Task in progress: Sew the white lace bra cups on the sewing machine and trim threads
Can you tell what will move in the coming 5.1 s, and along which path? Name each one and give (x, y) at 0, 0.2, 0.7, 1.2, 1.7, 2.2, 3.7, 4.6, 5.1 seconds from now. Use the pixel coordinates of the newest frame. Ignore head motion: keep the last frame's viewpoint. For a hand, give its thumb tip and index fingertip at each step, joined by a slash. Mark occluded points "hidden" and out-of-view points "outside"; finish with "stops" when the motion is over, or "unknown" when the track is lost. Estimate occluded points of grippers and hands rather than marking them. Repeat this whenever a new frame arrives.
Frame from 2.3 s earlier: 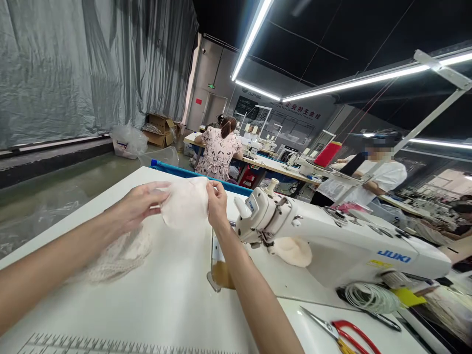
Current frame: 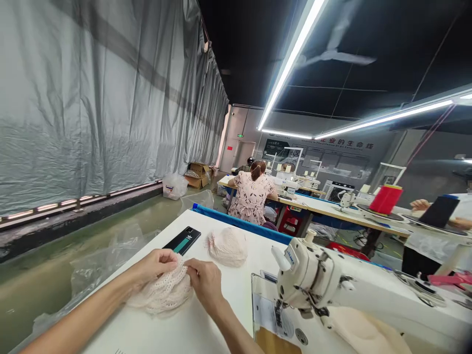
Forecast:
white lace cup piece: (162, 286) (165, 285) (189, 310) (216, 339) outside outside outside stops
white lace cup piece: hidden hidden (215, 279) outside outside outside outside stops
right hand: (191, 266)/(181, 269) (195, 270)/(183, 273) (249, 278)/(235, 269) outside outside outside outside (345, 325)/(343, 309) (353, 321)/(353, 312)

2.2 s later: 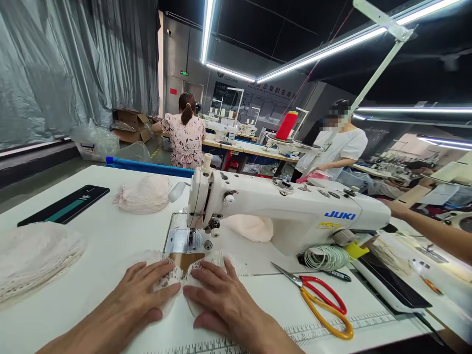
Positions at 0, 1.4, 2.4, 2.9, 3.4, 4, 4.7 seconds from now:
white lace cup piece: (147, 280) (158, 278) stops
white lace cup piece: (209, 280) (222, 277) stops
sheer mesh cup lining: hidden hidden hidden hidden (295, 293) outside outside
sheer mesh cup lining: hidden hidden hidden hidden (295, 293) outside outside
left hand: (161, 294)/(177, 283) (168, 302)/(188, 276) unknown
right hand: (190, 311)/(183, 288) (203, 322)/(192, 282) (241, 223)/(242, 213) (247, 218)/(249, 213) (319, 254)/(319, 269) outside outside

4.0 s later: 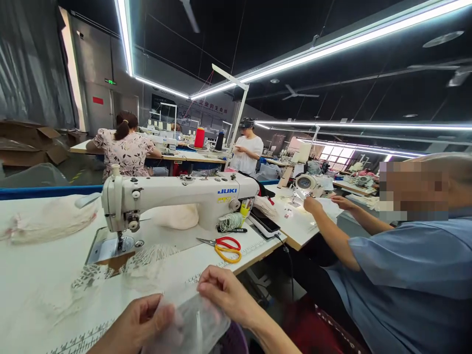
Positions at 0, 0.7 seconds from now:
sheer mesh cup lining: (186, 320) outside
sheer mesh cup lining: (186, 320) outside
left hand: (178, 300)/(179, 314) (182, 325)/(169, 342)
right hand: (195, 288)/(200, 296) (180, 347)/(180, 338)

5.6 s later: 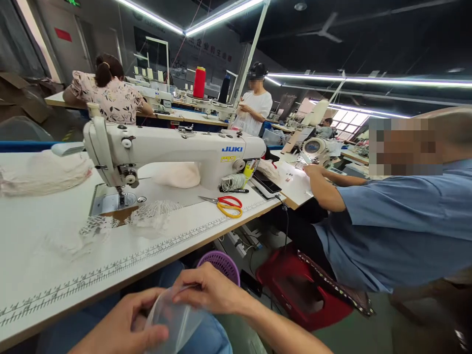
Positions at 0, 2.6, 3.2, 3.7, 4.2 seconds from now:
sheer mesh cup lining: (173, 320) (18, 310) (60, 254) stops
sheer mesh cup lining: (181, 320) (93, 284) (80, 310) (63, 343) outside
left hand: (178, 322)/(176, 316) (0, 308)/outside outside (74, 270)/(101, 257) (98, 333)/(89, 348)
right hand: (170, 303)/(170, 303) (86, 272)/(92, 281) (85, 212)/(89, 209) (89, 309)/(108, 305) outside/(123, 342)

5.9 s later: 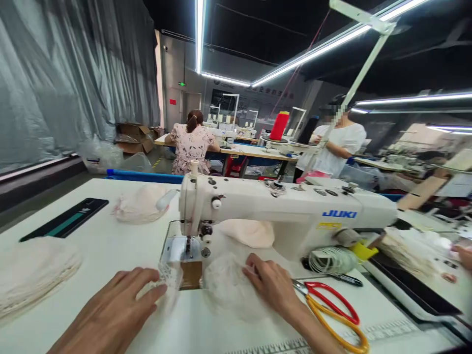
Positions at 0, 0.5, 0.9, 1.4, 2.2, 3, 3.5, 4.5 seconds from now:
white lace cup piece: (156, 290) (160, 299) (153, 302) (153, 309) (155, 311) outside outside outside
white lace cup piece: (230, 285) (241, 263) stops
sheer mesh cup lining: (151, 300) (154, 311) (140, 312) (140, 319) (145, 329) outside hidden outside
sheer mesh cup lining: (230, 287) (245, 261) stops
left hand: (148, 313)/(166, 300) (138, 314)/(142, 324) (154, 259)/(155, 271) (152, 266)/(149, 276) (146, 294)/(147, 286) unknown
right hand: (249, 267)/(249, 267) (160, 316)/(161, 308) (174, 310)/(162, 316) (184, 318)/(176, 319) (165, 297)/(169, 283) unknown

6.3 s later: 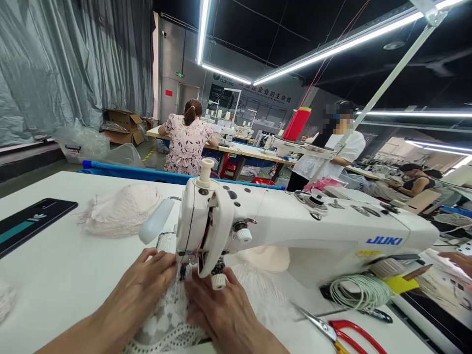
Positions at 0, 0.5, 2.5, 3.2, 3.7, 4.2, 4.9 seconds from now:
white lace cup piece: (170, 315) (185, 317) (177, 294) (174, 270) (174, 271) (173, 267) (158, 262)
left hand: (168, 276)/(172, 290) outside/(181, 341) (170, 326)/(184, 327) (164, 304)/(185, 297) unknown
right hand: (183, 311)/(186, 282) (193, 331)/(193, 344) outside/(188, 319) outside/(192, 297) (183, 353)/(190, 309) (192, 350)/(191, 305) (180, 344)/(188, 299)

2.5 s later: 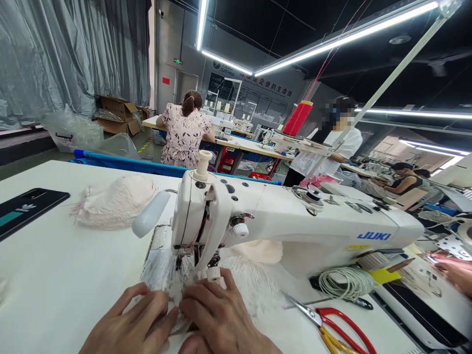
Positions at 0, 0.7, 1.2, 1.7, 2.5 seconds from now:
white lace cup piece: (173, 285) (171, 262) (170, 263) (170, 260) (155, 255)
left hand: (166, 316)/(180, 316) (160, 294)/(182, 288) unknown
right hand: outside/(184, 308) (178, 342)/(188, 288) (178, 341)/(186, 299) (188, 339)/(187, 296) (176, 333)/(184, 290)

